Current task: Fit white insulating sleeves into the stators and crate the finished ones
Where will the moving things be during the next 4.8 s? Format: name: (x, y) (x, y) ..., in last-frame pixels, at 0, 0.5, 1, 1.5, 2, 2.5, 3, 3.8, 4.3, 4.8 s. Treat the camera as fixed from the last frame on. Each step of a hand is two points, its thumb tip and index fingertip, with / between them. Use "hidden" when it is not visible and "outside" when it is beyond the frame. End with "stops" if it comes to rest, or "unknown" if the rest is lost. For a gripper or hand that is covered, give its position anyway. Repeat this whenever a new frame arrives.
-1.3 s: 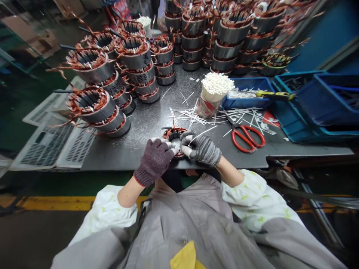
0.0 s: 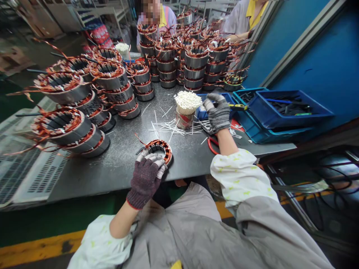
copper-wound stator: (158, 155) (157, 154) (156, 152) (157, 152) (156, 151) (156, 151) (155, 152) (156, 153) (167, 160) (158, 152)
white insulating sleeve: hidden hidden (173, 163) (168, 166) hidden hidden hidden hidden (197, 147) hidden
left hand: (163, 166)/(164, 163) (162, 166)/(165, 162) (161, 165)/(163, 158) (162, 163)/(163, 159) (165, 158)/(158, 147) (164, 158)/(165, 154) (165, 164)/(167, 158) (160, 165)/(161, 161) (169, 169)/(169, 169) (158, 161)/(159, 161)
right hand: (204, 101)/(204, 98) (217, 92)/(212, 100) (188, 187)/(182, 190) (178, 179)/(171, 182) (174, 180)/(166, 180) (170, 160)/(173, 161) (167, 163)/(165, 161) (171, 157)/(172, 165) (204, 130)/(206, 130) (216, 149)/(215, 144)

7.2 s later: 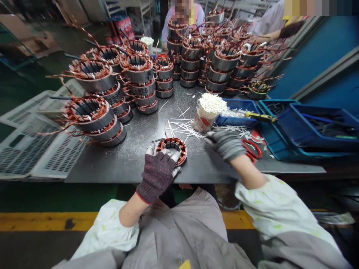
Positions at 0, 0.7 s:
copper-wound stator: (171, 152) (148, 126)
left hand: (178, 167)/(179, 155) (157, 134)/(154, 124)
right hand: (207, 139)/(210, 139) (243, 96)/(233, 95)

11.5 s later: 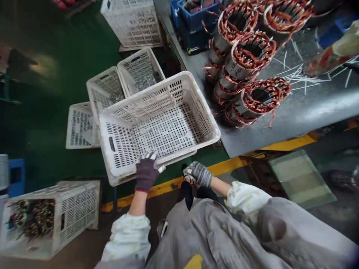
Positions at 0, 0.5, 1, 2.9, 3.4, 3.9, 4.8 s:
white plastic crate: (159, 127) (152, 140) (155, 137) stops
copper-wound stator: (264, 97) (264, 97) (245, 102) (183, 123) (182, 111) stops
copper-wound stator: (251, 55) (251, 55) (251, 55) hidden (166, 160) (195, 137) (192, 134)
copper-wound stator: (238, 23) (238, 23) (238, 23) hidden (160, 145) (189, 125) (186, 121)
copper-wound stator: (247, 109) (247, 109) (247, 109) (247, 109) (247, 109) (247, 109) (239, 111)
copper-wound stator: (236, 75) (236, 75) (236, 75) (236, 75) (236, 75) (236, 75) (223, 79)
copper-wound stator: (224, 43) (224, 43) (224, 43) (224, 43) (224, 43) (224, 43) (213, 47)
left hand: (159, 168)/(155, 162) (161, 172)/(162, 167) (203, 99)/(203, 88) unknown
right hand: (188, 178)/(184, 176) (202, 154)/(202, 152) (241, 108)/(248, 98) (182, 118)/(181, 121) (178, 115)/(179, 110) (230, 121)/(231, 112) (224, 119)/(226, 114)

